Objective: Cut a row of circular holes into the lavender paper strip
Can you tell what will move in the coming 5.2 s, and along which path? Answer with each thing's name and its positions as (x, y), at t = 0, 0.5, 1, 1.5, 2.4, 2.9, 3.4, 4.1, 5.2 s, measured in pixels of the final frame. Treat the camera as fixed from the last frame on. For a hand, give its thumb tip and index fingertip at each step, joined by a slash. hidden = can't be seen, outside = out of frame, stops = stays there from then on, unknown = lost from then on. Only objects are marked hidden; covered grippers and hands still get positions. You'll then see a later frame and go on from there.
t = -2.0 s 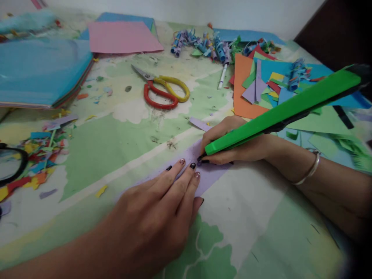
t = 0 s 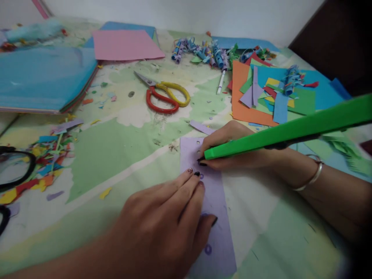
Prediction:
lavender paper strip with drawn circles: (210, 200) (209, 199) (209, 200) (221, 196) (219, 195) (219, 195) (221, 195) (216, 188) (214, 164)
green utility knife: (288, 133) (278, 117) (282, 119) (297, 130) (286, 125) (283, 116) (277, 149) (246, 153) hidden
left hand: (211, 212)/(208, 186) (207, 206)/(204, 179) (205, 207)/(203, 178) (226, 236)/(211, 187) (220, 222)/(208, 181) (219, 224)/(208, 183) (204, 176)/(197, 134) (202, 141)/(197, 130) (204, 106)/(198, 94)
right hand: (207, 164)/(205, 163) (206, 159)/(207, 161) (207, 159)/(208, 159) (207, 165)/(207, 165) (208, 156)/(208, 159) (207, 157)/(213, 162) (212, 125)/(209, 123) (232, 111)/(219, 109) (230, 145)/(212, 150)

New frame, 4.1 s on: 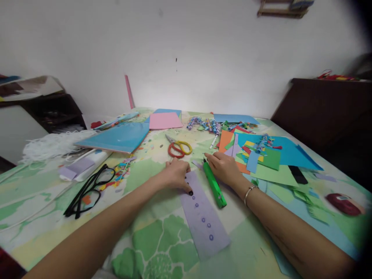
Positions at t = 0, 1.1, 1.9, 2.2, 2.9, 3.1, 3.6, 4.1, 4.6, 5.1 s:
lavender paper strip with drawn circles: (201, 212) (187, 179) (187, 187) (187, 187) (187, 189) (189, 189) (189, 192) (189, 194) (187, 198) (186, 196)
green utility knife: (214, 184) (207, 194) stops
left hand: (194, 176)/(193, 169) (184, 159)/(185, 154) (190, 171)/(189, 157) (188, 171)/(187, 156) (177, 165)/(181, 165) (176, 163)/(182, 164) (190, 172)/(193, 163) (189, 166)/(189, 165) (191, 174)/(190, 167) (192, 173)/(191, 169)
right hand: (212, 160)/(206, 159) (190, 171)/(188, 174) (192, 174)/(192, 178) (192, 175)/(202, 184) (194, 169)/(194, 174) (196, 169)/(193, 171) (194, 171)/(191, 171) (193, 169)/(190, 169) (192, 169)/(188, 166) (193, 168)/(190, 163)

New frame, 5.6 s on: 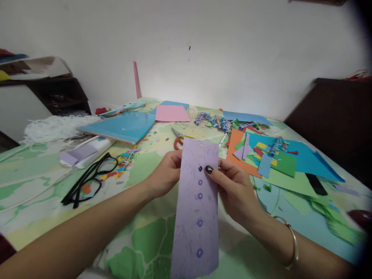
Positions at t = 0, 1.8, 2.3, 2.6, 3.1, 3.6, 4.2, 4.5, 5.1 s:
lavender paper strip with drawn circles: (198, 204) (199, 137) (202, 135) (200, 131) (202, 146) (185, 138) (199, 139) (198, 139) (195, 138)
scissors with red and yellow handles: (179, 139) hidden hidden hidden (256, 151) (236, 162) (215, 174) stops
left hand: (204, 173)/(203, 168) (170, 129)/(175, 127) (179, 138)/(182, 136) (184, 142)/(184, 137) (179, 138)/(181, 138) (173, 136)/(175, 138) (183, 142)/(183, 146) (183, 143)/(183, 145) (184, 144)/(184, 143)

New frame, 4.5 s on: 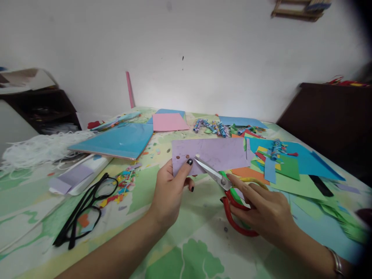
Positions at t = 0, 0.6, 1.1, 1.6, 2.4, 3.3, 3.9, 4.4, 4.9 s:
lavender paper strip with drawn circles: (210, 155) (207, 154) (205, 154) (206, 154) (207, 152) (214, 163) (208, 170) (206, 175) (205, 178)
scissors with red and yellow handles: (230, 189) (230, 188) (230, 188) (229, 188) (231, 186) (257, 167) (244, 182) (242, 181) (241, 182)
left hand: (195, 160)/(194, 162) (196, 162)/(194, 159) (197, 163)/(195, 162) (199, 164)/(197, 162) (201, 165)/(197, 162) (194, 160)/(190, 152) (193, 166)/(191, 160) (193, 164)/(192, 163) (193, 166)/(191, 169)
right hand: (229, 196)/(230, 177) (229, 196)/(230, 176) (231, 196)/(231, 178) (229, 195)/(229, 176) (233, 192)/(232, 175) (252, 166)/(249, 152) (248, 188)/(236, 172) (247, 185)/(236, 171) (247, 183)/(235, 172)

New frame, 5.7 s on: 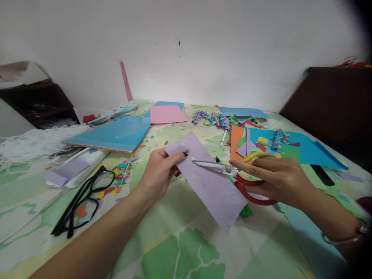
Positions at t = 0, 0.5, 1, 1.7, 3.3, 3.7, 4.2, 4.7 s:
lavender paper strip with drawn circles: (206, 179) (205, 180) (205, 182) (205, 183) (204, 180) (197, 167) (196, 210) (210, 240)
green utility knife: (237, 194) (237, 194) (237, 194) (237, 194) (237, 194) (237, 194) (235, 193) (275, 158)
scissors with red and yellow handles: (237, 173) (236, 172) (235, 173) (235, 174) (242, 158) (239, 162) stops
left hand: (185, 149)/(185, 153) (186, 147)/(187, 150) (190, 151)/(189, 150) (192, 151)/(192, 150) (183, 147)/(185, 148) (174, 140)/(180, 143) (182, 151)/(199, 155) (194, 200)/(213, 179)
right hand: (242, 175)/(232, 163) (241, 174)/(232, 164) (240, 175)/(230, 162) (240, 176)/(228, 164) (243, 165)/(239, 149) (242, 165)/(239, 154) (228, 183)/(218, 182) (263, 152)/(253, 149)

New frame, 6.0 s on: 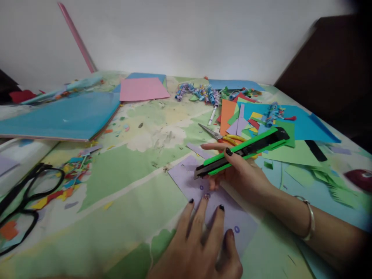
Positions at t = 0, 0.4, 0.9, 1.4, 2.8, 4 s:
green utility knife: (243, 153) (257, 160) (264, 162) (265, 164) (266, 165) (270, 172)
left hand: (217, 241)/(227, 235) (212, 243)/(236, 230) (216, 241)/(233, 229) (214, 241)/(233, 228) (212, 240)/(230, 231) (217, 270)/(199, 197)
right hand: (223, 153)/(206, 148) (210, 180)/(206, 169) (210, 185)/(204, 182) (208, 186)/(203, 184) (211, 184)/(201, 184) (209, 192)/(203, 191)

